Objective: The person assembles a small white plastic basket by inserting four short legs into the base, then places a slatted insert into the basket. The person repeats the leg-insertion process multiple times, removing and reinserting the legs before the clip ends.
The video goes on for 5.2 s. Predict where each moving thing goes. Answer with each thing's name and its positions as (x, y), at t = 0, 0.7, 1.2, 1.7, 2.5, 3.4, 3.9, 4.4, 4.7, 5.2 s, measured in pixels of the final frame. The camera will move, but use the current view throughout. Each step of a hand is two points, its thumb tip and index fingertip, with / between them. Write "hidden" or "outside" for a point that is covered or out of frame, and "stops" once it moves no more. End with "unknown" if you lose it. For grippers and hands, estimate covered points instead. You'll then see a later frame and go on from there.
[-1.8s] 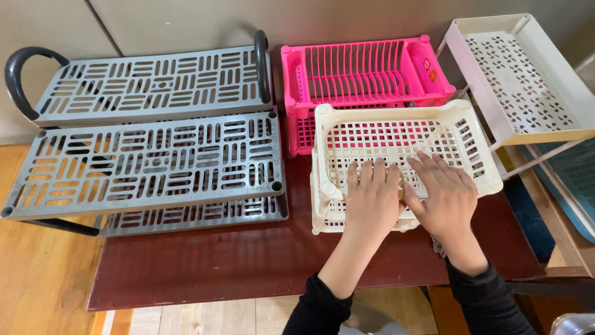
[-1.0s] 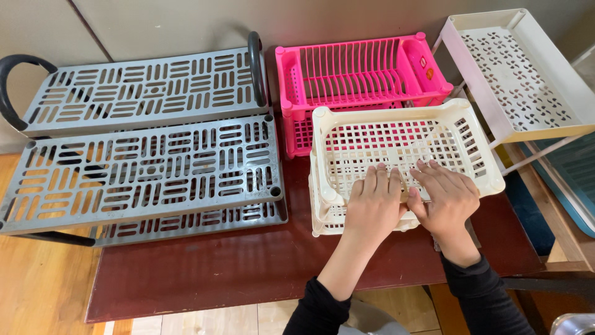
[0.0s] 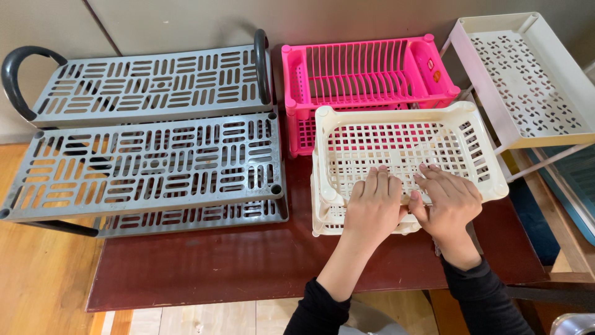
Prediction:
left hand: (401, 203)/(390, 184) (400, 207)/(392, 186) (400, 206)/(391, 184) (402, 204)/(391, 184) (402, 204)/(390, 181) (400, 207)/(391, 183) (399, 211)/(399, 188) (341, 196)/(325, 177) (323, 200)/(333, 198) (322, 200)/(341, 187)
right hand: (416, 185)/(418, 178) (417, 188)/(420, 180) (413, 186)/(420, 180) (413, 186)/(419, 181) (411, 184)/(419, 178) (401, 207)/(420, 176) (400, 206)/(417, 178) (401, 206)/(421, 179) (400, 210)/(420, 177) (371, 200)/(358, 175)

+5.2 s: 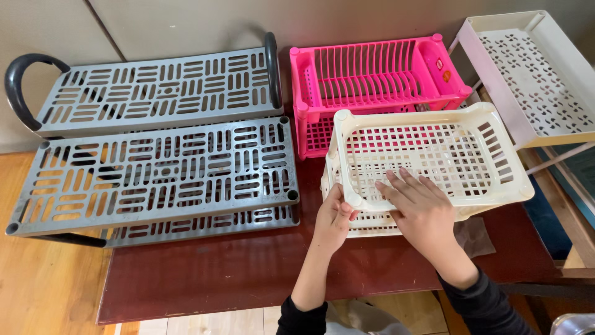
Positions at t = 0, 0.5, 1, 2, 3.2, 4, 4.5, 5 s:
white plastic basket tray: (428, 156) (428, 159) (432, 159) (407, 155) (409, 153) (417, 152) (421, 154) (416, 156)
white plastic tiered rack base: (389, 199) (389, 199) (389, 199) (389, 199) (389, 199) (400, 203) stops
white plastic tube leg: hidden hidden hidden (502, 215) (502, 215) (495, 205) stops
left hand: (344, 207)/(359, 192) (344, 205)/(359, 196) (354, 204)/(353, 181) (474, 208)/(453, 204) (471, 215)/(468, 195) (340, 134)/(334, 117) (345, 133)/(339, 111) (343, 147)/(322, 130)
right hand: (391, 204)/(379, 180) (393, 208)/(379, 183) (397, 216)/(401, 194) (541, 190)/(494, 185) (550, 195)/(495, 176) (495, 137)/(479, 128) (491, 146)/(477, 125) (528, 146)/(508, 143)

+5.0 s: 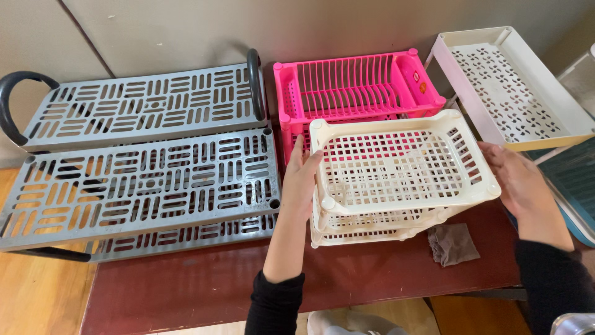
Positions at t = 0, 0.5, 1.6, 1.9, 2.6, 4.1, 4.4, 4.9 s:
white plastic basket tray: (398, 162) (397, 162) (411, 156) (411, 156) (403, 159) (514, 229) (481, 238) (470, 241)
white plastic tiered rack base: (377, 205) (375, 206) (376, 196) (374, 197) (368, 195) stops
gray-brown folded cloth: (453, 244) (446, 248) (329, 260) (302, 262) (279, 260) stops
left hand: (319, 153)/(301, 137) (322, 177)/(310, 155) (336, 284)/(342, 275) (309, 270)/(301, 272) (324, 191)/(308, 171) (516, 277)/(501, 234) (465, 266)/(449, 243) (434, 262)/(421, 240)
right hand: (496, 149)/(478, 147) (423, 264)/(425, 248) (369, 238)/(365, 230) (370, 239)/(367, 230) (514, 187)/(492, 184) (538, 249)/(534, 240) (530, 259)/(536, 242) (516, 261)/(535, 241)

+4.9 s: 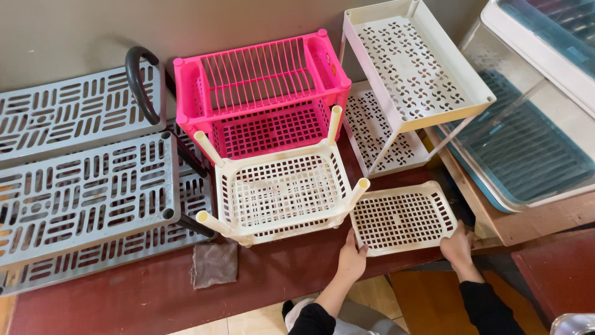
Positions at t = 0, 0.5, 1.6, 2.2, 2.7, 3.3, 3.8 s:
white plastic tube leg: (355, 196) (355, 196) (362, 193) (358, 189) (361, 187) stops
left hand: (365, 246)/(354, 226) (343, 243)/(340, 236) (345, 213)/(336, 205) stops
right hand: (445, 234)/(462, 213) (384, 223)/(400, 200) (347, 189)/(354, 199) (342, 197)/(347, 195) (344, 190)/(355, 199) stops

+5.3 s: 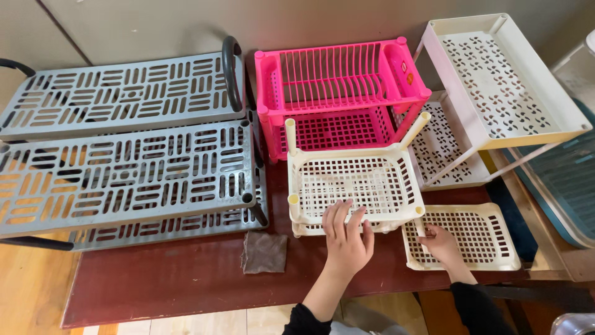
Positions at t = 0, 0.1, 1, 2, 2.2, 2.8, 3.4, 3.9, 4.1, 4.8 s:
white plastic tube leg: (294, 207) (294, 207) (300, 206) (299, 211) (299, 206) (300, 206) (301, 205) (323, 208) (315, 190) (451, 215)
left hand: (366, 222)/(361, 209) (353, 223)/(346, 215) (316, 199)/(312, 211) (315, 208)/(307, 219) (314, 203)/(308, 215) (314, 202)/(309, 215) (313, 198)/(307, 213) (329, 208)/(332, 207) (325, 199)/(323, 192) (415, 237)/(408, 209)
right hand: (416, 238)/(423, 225) (417, 236)/(426, 225) (339, 225)/(323, 196) (346, 222)/(317, 195) (345, 222)/(316, 194) (345, 222)/(317, 194) (346, 221)/(317, 194) (334, 218)/(323, 197) (331, 228)/(326, 192) (445, 230)/(443, 217)

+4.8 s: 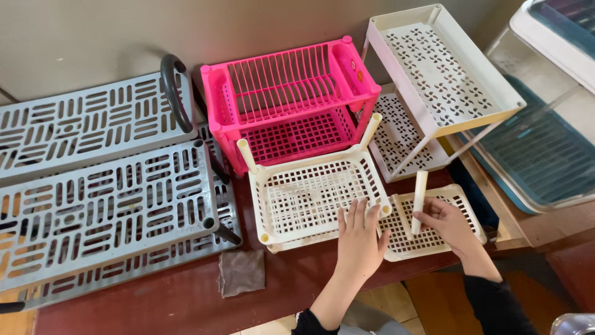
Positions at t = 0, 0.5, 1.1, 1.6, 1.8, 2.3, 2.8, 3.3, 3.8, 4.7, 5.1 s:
white plastic tube leg: (418, 201) (410, 211) (397, 229) stops
white plastic tube leg: (370, 131) (370, 131) (370, 131) (373, 126) (378, 126) (377, 124) (378, 124) (375, 122) (377, 121) (379, 120) (384, 115)
left hand: (386, 230)/(376, 204) (377, 222)/(382, 205) (380, 228)/(379, 202) (337, 230)/(322, 197) (335, 241)/(328, 205) (333, 227)/(332, 202) stops
right hand: (415, 216)/(412, 203) (402, 224)/(413, 210) (410, 200)/(411, 193) (363, 152)/(379, 133) (358, 145)/(374, 139) (365, 138)/(372, 137) (369, 143)/(372, 135) (365, 138)/(375, 131) (368, 132)/(379, 115) (368, 126)/(386, 121) (370, 121)/(378, 127)

